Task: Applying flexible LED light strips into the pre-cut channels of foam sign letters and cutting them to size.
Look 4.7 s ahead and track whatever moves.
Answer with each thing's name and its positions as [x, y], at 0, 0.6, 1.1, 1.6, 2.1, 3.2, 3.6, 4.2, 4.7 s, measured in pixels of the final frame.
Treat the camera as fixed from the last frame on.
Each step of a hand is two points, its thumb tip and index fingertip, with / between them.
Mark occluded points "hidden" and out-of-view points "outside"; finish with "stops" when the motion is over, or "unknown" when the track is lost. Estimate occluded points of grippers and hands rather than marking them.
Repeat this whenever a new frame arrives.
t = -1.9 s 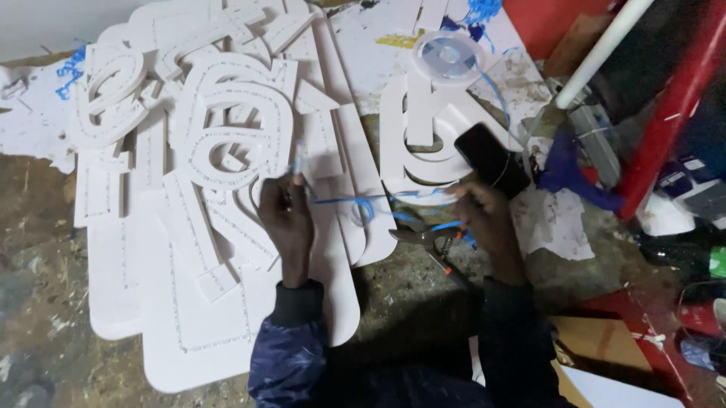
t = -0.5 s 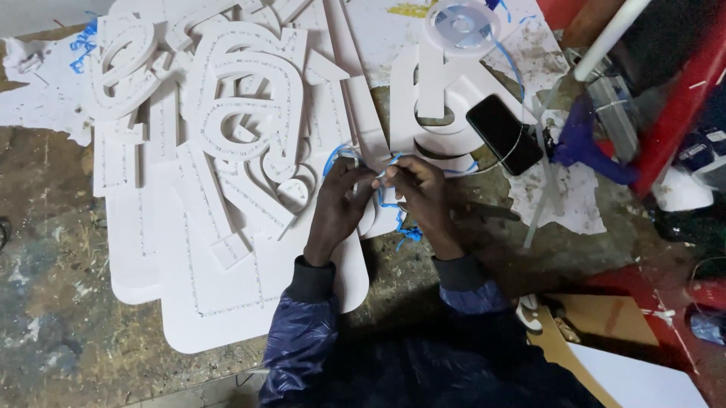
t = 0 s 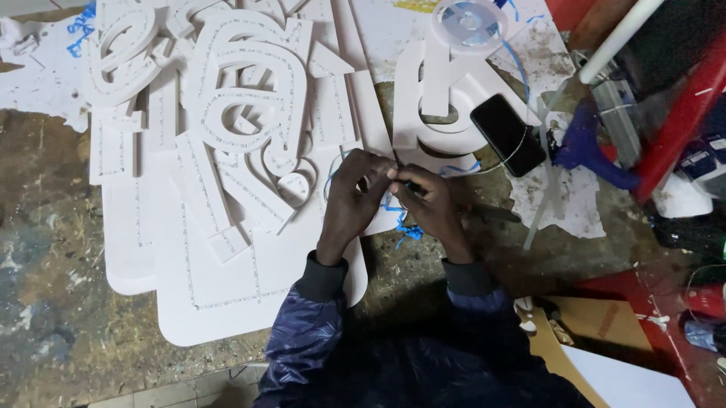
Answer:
white foam letter K: [453, 66] [453, 66] [461, 65] [472, 57] [439, 42] [350, 145] [357, 140] [377, 152] [420, 116]
flexible white LED strip: [396, 179] [451, 151] [489, 127] [462, 155] [446, 175] [443, 229] [446, 262] [440, 224] [427, 205]
blue backing tape: [391, 209] [373, 169] [411, 222] stops
left hand: [396, 170]/[396, 161] [300, 134]/[305, 142] [426, 120]/[420, 105] [437, 91]/[442, 92] [420, 62]/[414, 74] [321, 213]/[324, 203] [321, 194]/[317, 168] [379, 207]/[398, 210] [360, 215]/[388, 176]
right hand: [386, 182]/[386, 178] [498, 158]/[498, 153] [489, 126]/[489, 111] [467, 136]/[460, 131] [447, 143]/[441, 136] [437, 198]/[432, 196] [491, 231]/[488, 227] [438, 200]/[430, 192] [438, 168]/[426, 180]

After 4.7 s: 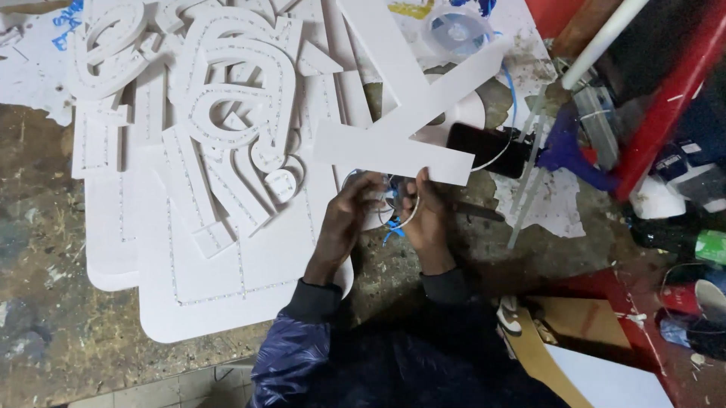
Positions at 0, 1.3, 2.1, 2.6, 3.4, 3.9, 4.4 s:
white foam letter K: [408, 119] [370, 92] [375, 133] [314, 139] [338, 140] [351, 156] [355, 157]
flexible white LED strip: [415, 206] [431, 188] [472, 174] [472, 177] [411, 184] [390, 203] [376, 179]
left hand: [347, 213]/[376, 176] [323, 188]/[328, 171] [292, 198]/[293, 170] [314, 189]/[294, 175] [334, 194]/[314, 174] [322, 176]/[293, 151] [323, 139]/[304, 115]
right hand: [426, 170]/[414, 182] [470, 166]/[424, 167] [435, 211]/[422, 198] [475, 149]/[481, 118] [364, 208]/[355, 206] [375, 211]/[380, 188] [376, 174]/[369, 160]

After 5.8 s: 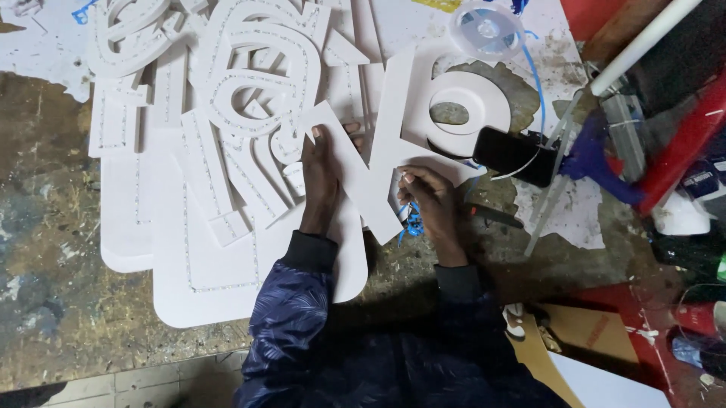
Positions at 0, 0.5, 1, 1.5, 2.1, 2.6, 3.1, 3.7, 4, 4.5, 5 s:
white foam letter K: [382, 159] [385, 158] [384, 158] [382, 159] [398, 186] [382, 200] [379, 187] [379, 173] [377, 163] [398, 162] [402, 163]
flexible white LED strip: [403, 187] [411, 188] [420, 189] [416, 189] [424, 186] [397, 194] [395, 181] [379, 193] [361, 173] [335, 157] [336, 156]
left hand: [326, 119]/[323, 110] [325, 120]/[320, 112] [319, 121]/[314, 112] [322, 121]/[317, 113] [291, 123]/[364, 148] [354, 142]/[364, 144] [332, 103]/[338, 129] [271, 121]/[306, 130] [310, 154]/[300, 131] [323, 163]/[313, 138] [327, 160]/[320, 140]
right hand: [406, 177]/[402, 171] [412, 174]/[410, 159] [422, 175]/[423, 157] [416, 178]/[416, 161] [427, 177]/[423, 164] [404, 197]/[396, 185] [396, 191]/[396, 173] [343, 221]/[379, 176] [359, 188]/[358, 171] [342, 162]/[348, 143] [342, 162]/[351, 148]

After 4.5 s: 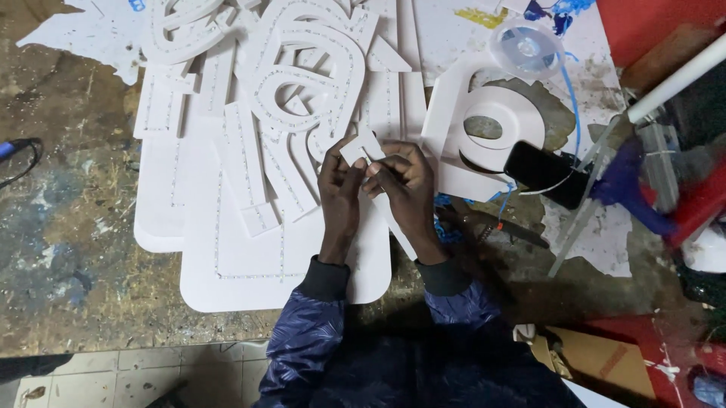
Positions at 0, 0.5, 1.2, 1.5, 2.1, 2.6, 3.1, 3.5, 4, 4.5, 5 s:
white foam letter K: [429, 170] [434, 171] [424, 164] [418, 171] [420, 175] [418, 178] [433, 163] [422, 155] stops
flexible white LED strip: [368, 160] [369, 159] [377, 168] [379, 169] [381, 173] [381, 174] [401, 164] [399, 164] [398, 170] [404, 177] [405, 177]
left hand: [355, 165]/[347, 140] [360, 162]/[355, 142] [359, 136]/[354, 131] [360, 132]/[352, 127] [362, 133]/[355, 133] [371, 156]/[348, 147] [401, 138]/[383, 124] [387, 125]/[366, 108] [382, 129]/[355, 111] [404, 159]/[378, 142] [395, 143]/[380, 138]
right hand: [376, 166]/[382, 148] [376, 165]/[385, 153] [383, 180]/[381, 177] [391, 191]/[383, 178] [390, 195]/[382, 180] [395, 208]/[383, 184] [409, 197]/[405, 173] [412, 203]/[404, 179] [415, 206]/[400, 185] [423, 206]/[406, 182] [421, 211]/[407, 189]

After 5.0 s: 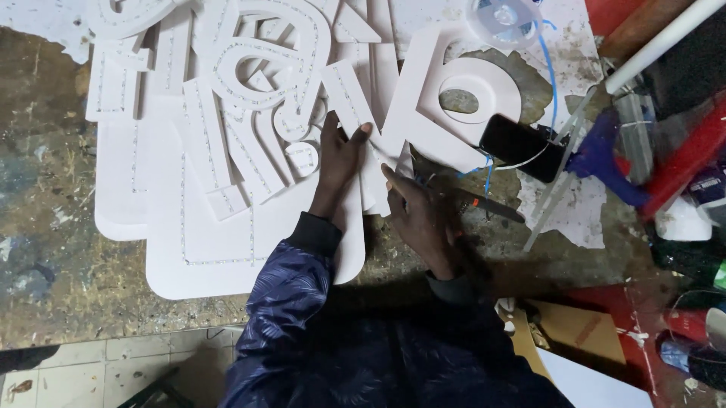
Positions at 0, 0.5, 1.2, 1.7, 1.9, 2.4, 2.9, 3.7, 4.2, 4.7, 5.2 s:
white foam letter K: [396, 127] [394, 126] [371, 80] [364, 67] [369, 83] [373, 99] [383, 100] stops
flexible white LED strip: [377, 153] [372, 154] [384, 162] [369, 148] [363, 151] [369, 163] [370, 160] [381, 181] [380, 174] [379, 172] [377, 168]
left hand: [367, 117]/[352, 113] [364, 116]/[351, 116] [353, 108]/[319, 71] [346, 92]/[308, 63] [344, 103]/[315, 82] [375, 128]/[325, 84] [373, 135]/[329, 91] [374, 160]/[371, 150] [374, 170]/[378, 166] [371, 175]/[376, 174] [372, 176]/[372, 164]
right hand: [391, 187]/[376, 164] [382, 190]/[368, 173] [418, 199]/[408, 183] [388, 172]/[390, 146] [373, 162]/[374, 144] [377, 186]/[385, 161] [376, 186]/[371, 167] [385, 194]/[382, 181] [390, 181]/[379, 179] [382, 176]/[378, 170] [380, 173]/[375, 168]

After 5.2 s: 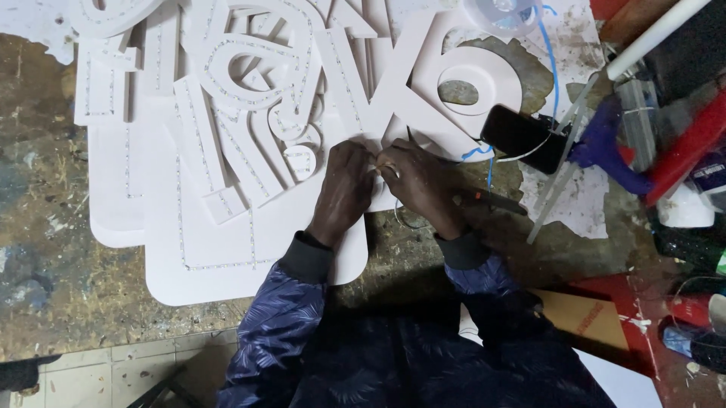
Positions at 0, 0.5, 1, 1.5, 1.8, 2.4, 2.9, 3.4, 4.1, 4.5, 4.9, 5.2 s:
white foam letter K: [387, 100] [385, 98] [404, 111] [404, 113] [398, 111] [377, 119] [382, 117] [389, 116] [327, 128] [385, 160] [392, 174] [389, 176]
flexible white LED strip: [378, 167] [381, 165] [383, 170] [378, 169] [379, 157] [370, 157] [374, 144] [379, 143] [327, 121] [378, 157] [378, 171] [384, 168]
blue backing tape: [476, 152] [476, 152] [476, 152] [476, 152] [476, 152] [476, 152] [476, 152] [476, 152] [489, 168] stops
left hand: [373, 174]/[372, 163] [377, 170]/[350, 127] [393, 176]/[363, 112] [376, 167]/[361, 123] [366, 166]/[356, 128] [372, 166]/[354, 129] [378, 167]/[348, 130] [383, 148]/[364, 120] [298, 150]/[287, 121] [367, 173]/[363, 140] [370, 172]/[368, 145] [373, 167]/[364, 144]
right hand: [381, 172]/[375, 167] [377, 167]/[376, 155] [379, 173]/[381, 151] [392, 157]/[382, 150] [388, 139]/[385, 137] [368, 141]/[368, 140] [365, 143]/[363, 133] [377, 142]/[372, 137] [522, 115]/[539, 99] [389, 160]/[386, 143] [401, 176]/[388, 168] [413, 168]/[399, 163]

